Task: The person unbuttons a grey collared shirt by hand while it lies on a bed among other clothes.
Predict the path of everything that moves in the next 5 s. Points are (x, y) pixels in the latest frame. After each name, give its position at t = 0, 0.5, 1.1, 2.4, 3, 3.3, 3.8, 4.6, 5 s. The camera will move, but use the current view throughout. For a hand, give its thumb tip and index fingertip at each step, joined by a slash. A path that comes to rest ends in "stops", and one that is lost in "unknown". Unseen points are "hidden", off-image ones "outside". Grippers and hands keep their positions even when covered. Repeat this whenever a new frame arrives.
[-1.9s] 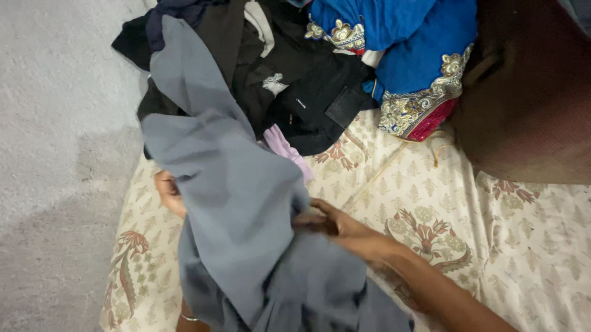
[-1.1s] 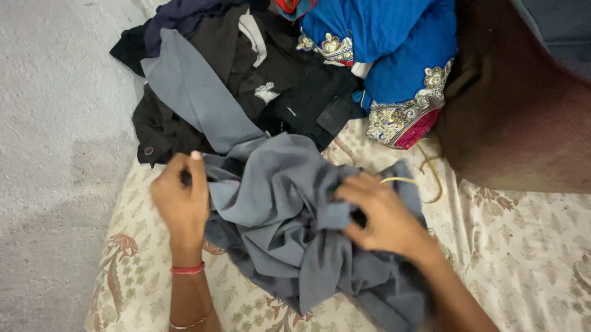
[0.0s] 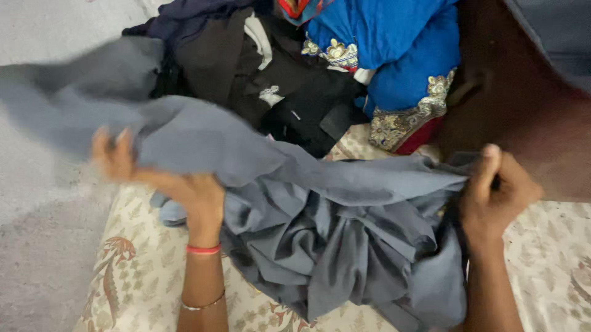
grey collared shirt: (291, 194) (313, 207) (285, 196) (281, 274) (329, 183) (305, 216) (287, 211) (285, 210) (295, 206)
left hand: (186, 138)/(143, 117) (247, 152)/(229, 172) (121, 143)/(108, 135) (214, 292)/(227, 241) (135, 72)/(50, 36) (249, 154)/(201, 118) (330, 294)/(316, 248) (336, 295)/(314, 240) (312, 248)/(310, 224)
right hand: (489, 146)/(480, 178) (417, 165)/(435, 148) (437, 190)/(426, 164) (412, 275)/(398, 264) outside (421, 166)/(443, 140) outside/(368, 299) (404, 189)/(407, 171) (308, 314)/(329, 288)

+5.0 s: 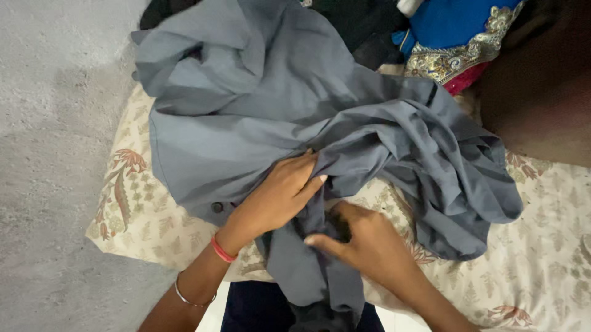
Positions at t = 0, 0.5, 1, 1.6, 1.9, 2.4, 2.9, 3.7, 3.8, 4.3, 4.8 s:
grey collared shirt: (309, 134) (305, 152) (310, 149) (298, 153) (312, 152) (310, 147) (331, 122) (306, 137) (307, 138) (303, 143) (299, 141)
left hand: (323, 179)/(323, 156) (229, 206)/(255, 159) (298, 279)/(268, 186) (113, 211)/(127, 175) (158, 178)/(170, 153) (184, 189)/(176, 162) (74, 177)/(83, 128) (141, 155)/(155, 136) (142, 155)/(156, 137) (130, 165)/(138, 149) (145, 164)/(148, 142)
right hand: (311, 241)/(333, 221) (191, 310)/(175, 296) (299, 276)/(289, 270) (445, 216)/(450, 175) (513, 172)/(528, 157) (515, 161)/(519, 182) outside (448, 142)/(434, 142) (431, 154)/(420, 161) (516, 105)/(493, 99) (413, 163)/(404, 156)

